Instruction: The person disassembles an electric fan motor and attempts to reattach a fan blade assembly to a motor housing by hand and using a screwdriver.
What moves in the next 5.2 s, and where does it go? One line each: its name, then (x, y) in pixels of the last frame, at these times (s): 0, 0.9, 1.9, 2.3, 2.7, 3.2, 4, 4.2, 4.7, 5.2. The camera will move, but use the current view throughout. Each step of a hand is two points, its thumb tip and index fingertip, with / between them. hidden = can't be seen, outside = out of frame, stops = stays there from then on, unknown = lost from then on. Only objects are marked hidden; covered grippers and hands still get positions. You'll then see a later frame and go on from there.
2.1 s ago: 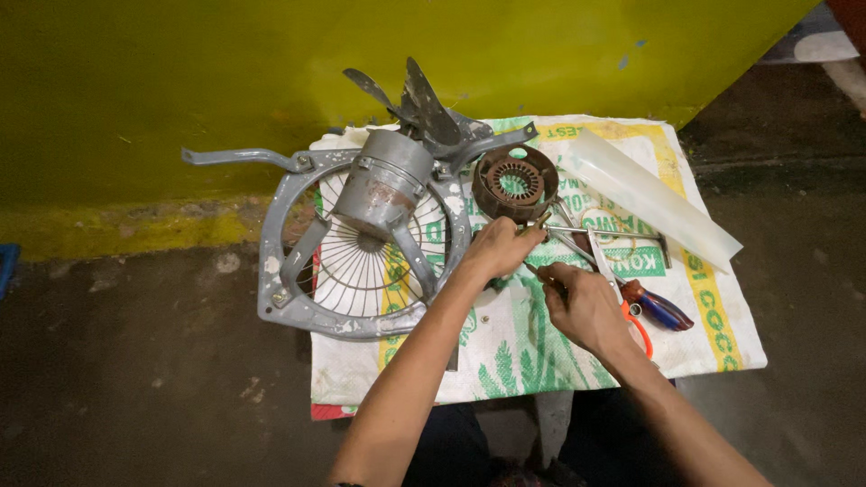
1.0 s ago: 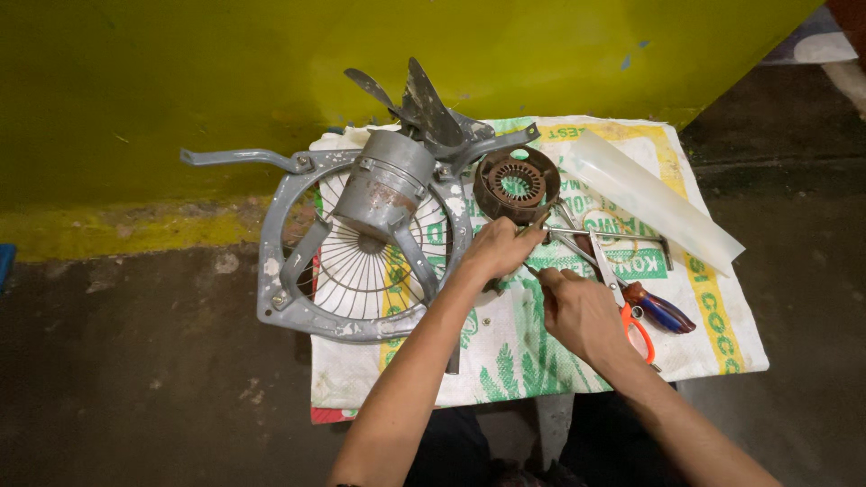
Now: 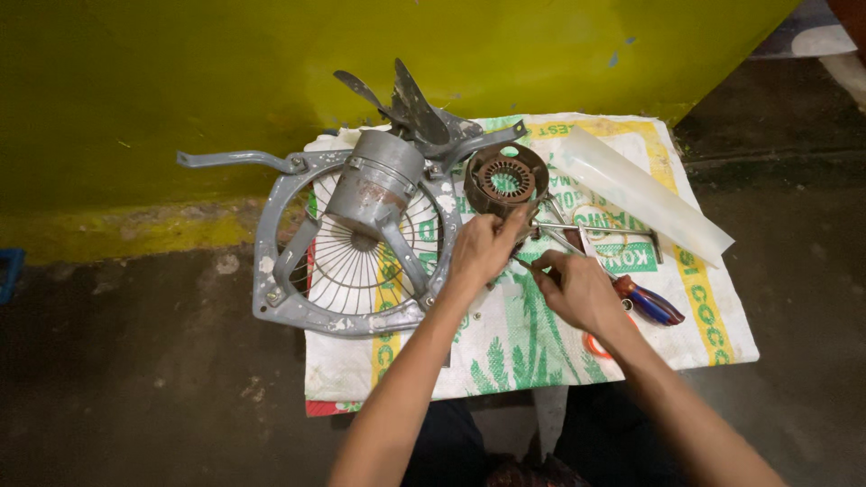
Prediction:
olive-handled screwdriver: (544, 272) (556, 291) (523, 281) (521, 281) (522, 277) (529, 270) (544, 280) (539, 281) (520, 282) (529, 272)
left hand: (523, 212)/(503, 240) (513, 234)/(514, 226) (507, 230)/(512, 220) (509, 225)/(514, 220) (501, 223)/(509, 219) (501, 224)/(507, 218) (498, 226)/(506, 219) (503, 228)/(509, 221) (500, 230)/(507, 224) (497, 229)/(505, 228)
right hand: (539, 276)/(538, 268) (546, 291)/(561, 278) (521, 291)/(522, 277) (521, 297)/(522, 276) (522, 277)/(520, 272) (528, 272)/(524, 268) (543, 284)/(540, 272) (537, 284)/(533, 273) (515, 300)/(520, 275) (533, 277)/(525, 270)

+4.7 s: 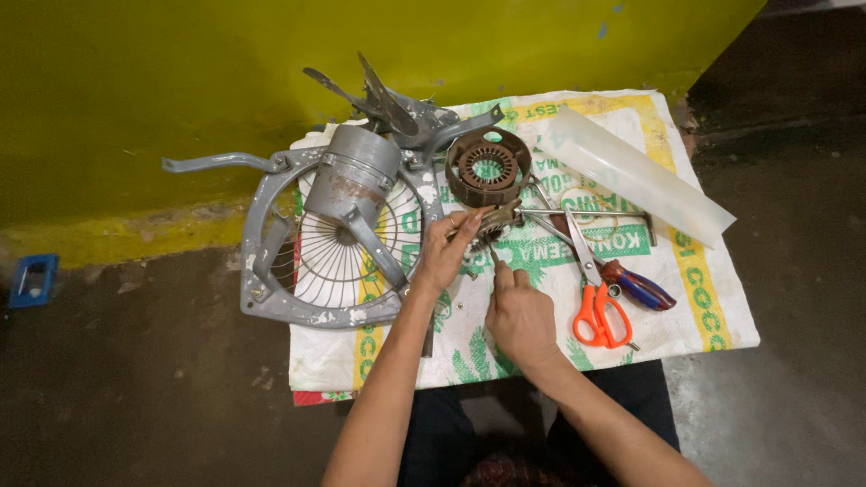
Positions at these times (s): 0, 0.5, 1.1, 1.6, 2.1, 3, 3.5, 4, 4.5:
small motor stator with four mounting ears: (491, 225) (488, 221) (488, 223) (491, 223) (490, 225) (488, 225) (481, 227) (452, 231) (428, 268)
olive-handled screwdriver: (501, 271) (509, 260) (513, 265) (499, 262) (521, 247) (511, 262) (512, 264) (491, 277) hidden
left hand: (478, 219)/(488, 212) (477, 218)/(489, 217) (476, 217)/(488, 213) (481, 219)/(491, 214) (481, 217)/(491, 213) (479, 221)/(490, 215) (472, 223)/(478, 218) (441, 225)/(432, 211) (366, 200)/(346, 177)
right hand: (496, 289)/(502, 264) (512, 265)/(505, 258) (511, 268)/(512, 262) (498, 278)/(504, 271) (524, 252)/(516, 246) (508, 263)/(508, 255) (510, 267)/(508, 257) (497, 274)/(493, 252) (377, 225)/(357, 184)

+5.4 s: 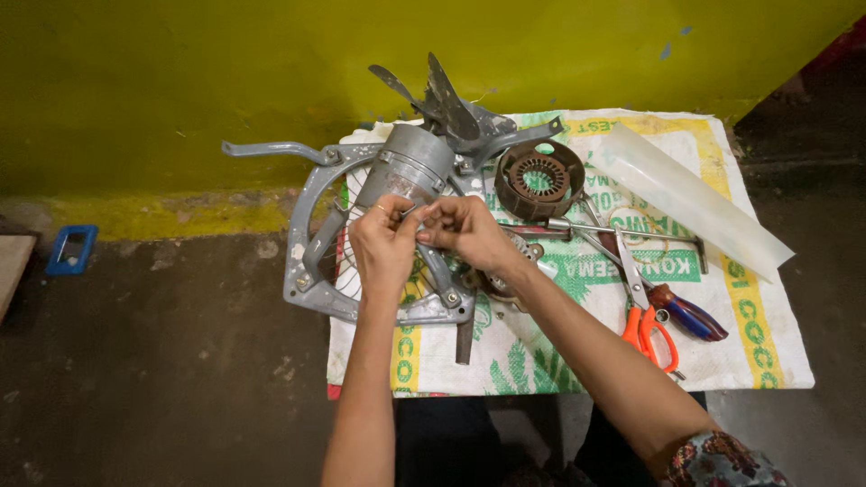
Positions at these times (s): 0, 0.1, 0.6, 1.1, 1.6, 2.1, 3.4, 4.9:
left hand: (424, 208)/(412, 208) (425, 207)/(413, 213) (425, 211)/(418, 198) (420, 194)/(419, 209) (409, 203)/(408, 199) (412, 209)/(406, 216) (397, 217)/(403, 244) (409, 244)/(444, 250)
right hand: (423, 238)/(420, 227) (423, 235)/(420, 227) (420, 234)/(422, 228) (414, 247)/(425, 238) (410, 221)/(429, 220) (419, 222)/(408, 210) (411, 211)/(425, 227) (419, 236)/(414, 243)

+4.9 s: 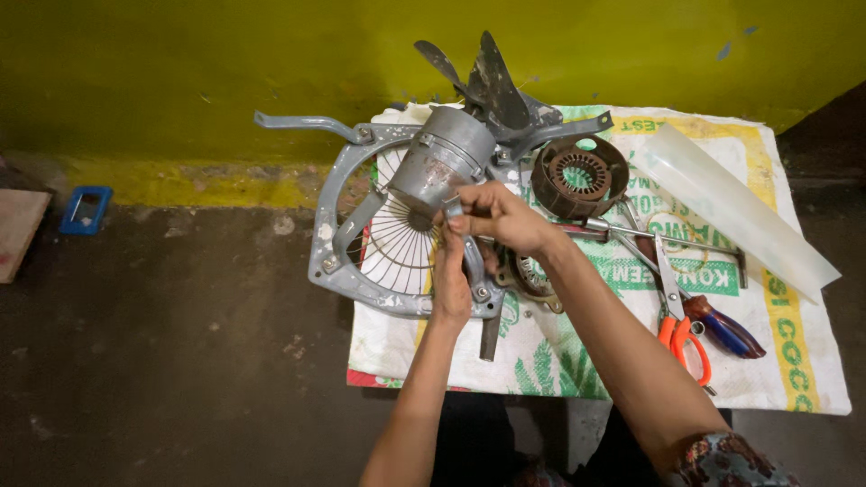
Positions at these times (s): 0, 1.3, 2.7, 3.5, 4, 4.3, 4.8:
left hand: (445, 231)/(479, 240) (453, 237)/(464, 227) (451, 197)/(448, 196) (461, 192)/(474, 188) (462, 193)/(476, 204) (460, 195)/(481, 195) (450, 192)/(477, 188)
right hand: (459, 223)/(451, 230) (450, 196)/(437, 206) (455, 193)/(446, 206) (465, 244)/(468, 246) (484, 296)/(495, 287) (489, 302)/(486, 294) (482, 302)/(492, 294)

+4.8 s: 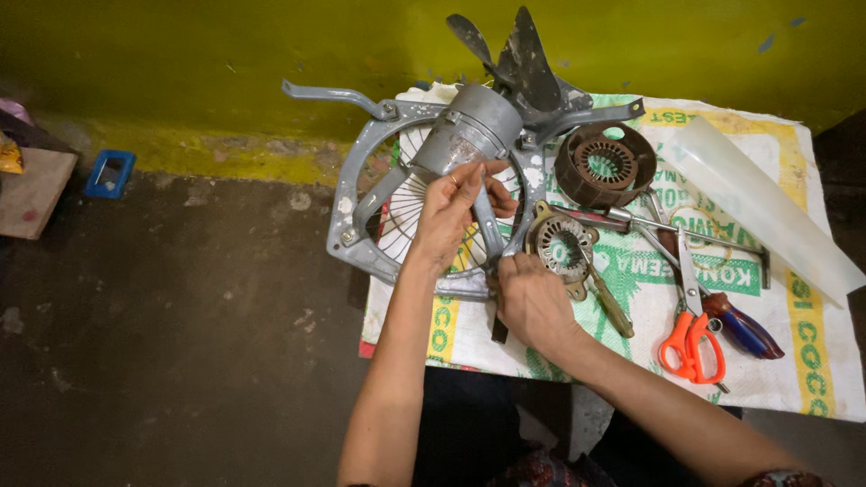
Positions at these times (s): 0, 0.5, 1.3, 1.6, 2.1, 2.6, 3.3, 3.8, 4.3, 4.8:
left hand: (476, 170)/(503, 168) (471, 170)/(499, 178) (486, 170)/(490, 169) (487, 162)/(483, 187) (467, 165)/(458, 155) (418, 152)/(401, 169) (428, 159)/(427, 180) (461, 136)/(439, 96) (441, 141)/(426, 102) (414, 126)/(418, 100)
right hand: (498, 286)/(509, 278) (496, 297)/(510, 279) (494, 214)/(483, 247) (499, 215)/(481, 245) (493, 210)/(478, 246) (493, 215)/(484, 252) (505, 211)/(504, 248) (467, 149)/(482, 100) (467, 186)/(466, 80) (465, 164)/(451, 131)

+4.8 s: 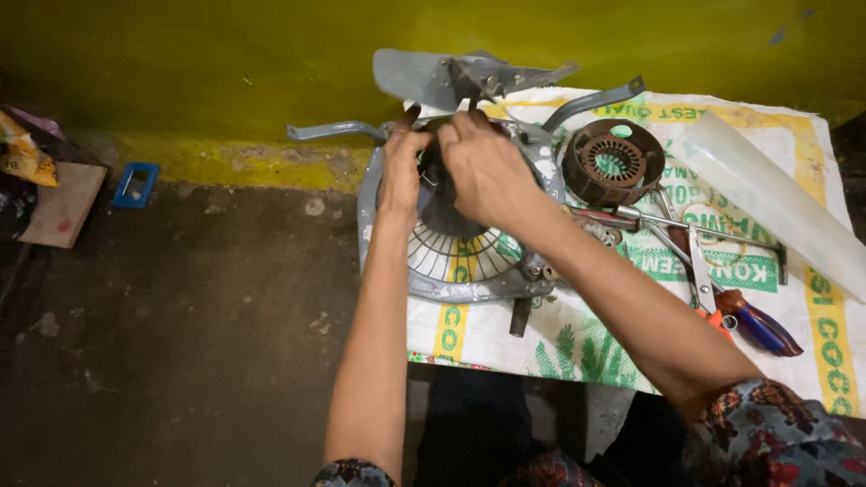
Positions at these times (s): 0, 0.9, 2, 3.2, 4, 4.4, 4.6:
left hand: (419, 141)/(423, 115) (454, 201)/(448, 154) (474, 221)/(462, 165) (471, 220)/(454, 162) (463, 216)/(445, 142) (466, 211)/(445, 152) (467, 212)/(450, 156)
right hand: (469, 179)/(454, 147) (518, 213)/(514, 197) (530, 94)/(559, 59) (510, 101)/(517, 88) (498, 94)/(505, 67) (505, 95)/(533, 106) (569, 15)/(555, 82)

